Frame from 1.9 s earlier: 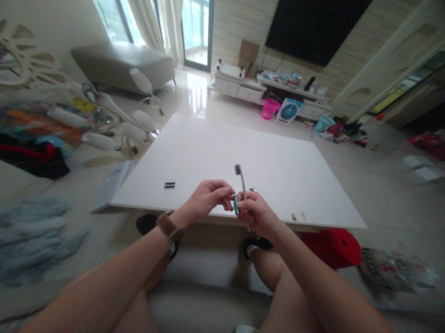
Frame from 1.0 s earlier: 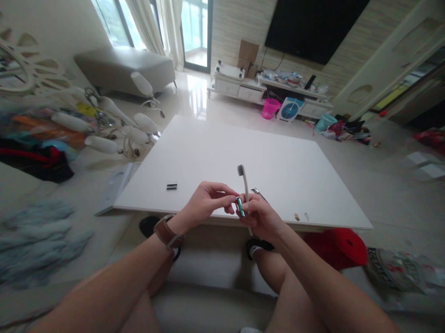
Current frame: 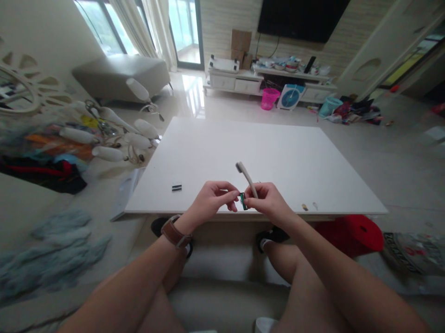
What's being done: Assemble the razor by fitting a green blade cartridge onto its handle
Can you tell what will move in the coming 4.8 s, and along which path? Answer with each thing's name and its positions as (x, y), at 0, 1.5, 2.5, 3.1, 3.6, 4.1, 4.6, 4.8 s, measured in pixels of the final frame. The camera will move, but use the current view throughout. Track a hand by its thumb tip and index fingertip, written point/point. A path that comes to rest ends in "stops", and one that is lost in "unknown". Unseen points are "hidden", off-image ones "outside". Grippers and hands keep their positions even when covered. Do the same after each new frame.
green razor blade cartridge: (243, 201) (231, 182) (227, 175) (227, 175) (227, 177) stops
beige toothbrush with dark bristles: (251, 184) (250, 180) (245, 189) (244, 189) (259, 176) (245, 186) (249, 183) (250, 180)
left hand: (241, 193)/(239, 200) (231, 183)/(229, 187) (226, 177)/(225, 181) (227, 176)/(226, 180) (227, 176)/(226, 181) (229, 179)/(229, 183) stops
right hand: (242, 201)/(246, 203) (248, 182)/(241, 186) (248, 185)/(240, 187) (249, 185)/(243, 189) (253, 179)/(247, 182) (245, 184)/(238, 187) stops

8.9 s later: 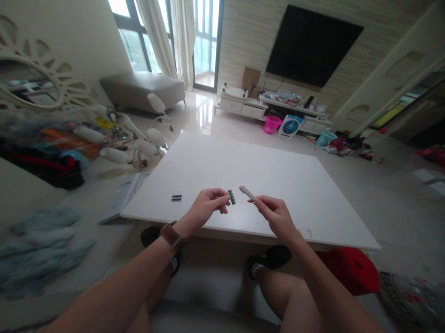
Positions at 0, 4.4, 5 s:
beige toothbrush with dark bristles: (256, 200) (209, 233) (210, 233)
right hand: (250, 202)/(243, 205) (202, 243)/(199, 235) (202, 242)/(200, 236)

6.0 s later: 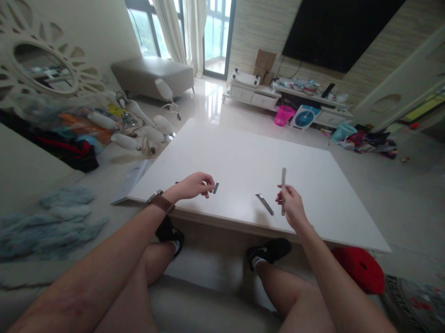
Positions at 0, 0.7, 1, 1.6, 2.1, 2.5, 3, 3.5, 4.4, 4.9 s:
green razor blade cartridge: (216, 188) (217, 194) (214, 199) (229, 199) (230, 201) (235, 199) (271, 181) (272, 181) (249, 184) (244, 187)
beige toothbrush with dark bristles: (283, 191) (276, 203) (276, 204) (276, 211) stops
clear case with black cartridges: (177, 182) (177, 182) (177, 182) (177, 182) (177, 182) (177, 182) (196, 185) (217, 188) (224, 193) (227, 194)
left hand: (216, 189)/(212, 191) (219, 195)/(214, 197) (213, 200)/(211, 202) (229, 200)/(227, 202) (229, 202)/(229, 203) (203, 192)/(200, 182) (195, 192)/(196, 187) (217, 193)/(219, 180) (226, 202)/(230, 189) (230, 203)/(234, 187)
right hand: (282, 186)/(278, 187) (276, 202)/(274, 201) (279, 207)/(277, 204) (227, 194)/(225, 196) (229, 196)/(229, 200) (233, 195)/(234, 199) (275, 178)/(276, 178) (276, 178)/(276, 178) (245, 186)/(252, 180) (243, 188)/(248, 184)

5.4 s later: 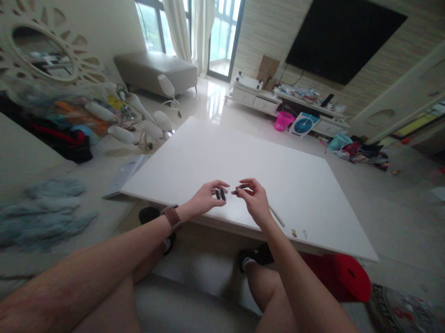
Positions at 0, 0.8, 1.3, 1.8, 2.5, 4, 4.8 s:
green razor blade cartridge: (241, 187) (230, 189) (226, 193) (226, 192) (227, 194) (220, 181) (216, 181)
clear case with black cartridges: (221, 194) (219, 196) (222, 199) (222, 199) (220, 199) (208, 183) (204, 188)
left hand: (226, 204)/(229, 188) (230, 206)/(228, 189) (231, 202)/(232, 192) (229, 197)/(229, 191) (228, 190)/(226, 191) (221, 179)/(222, 179) (220, 182)/(221, 181)
right hand: (237, 188)/(241, 183) (233, 192)/(230, 190) (231, 194)/(228, 195) (231, 195)/(229, 195) (232, 192)/(228, 195) (221, 190)/(217, 185) (218, 186)/(215, 187)

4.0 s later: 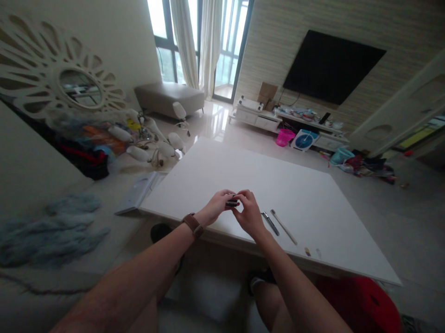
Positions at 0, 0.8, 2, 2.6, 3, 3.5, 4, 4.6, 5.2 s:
right hand: (235, 207)/(232, 202) (233, 203)/(230, 204) (233, 204)/(230, 201) (231, 205)/(228, 205) (232, 206)/(229, 208) (231, 206)/(228, 206) (230, 207)/(229, 208) (229, 206)/(225, 206) (238, 198)/(233, 197)

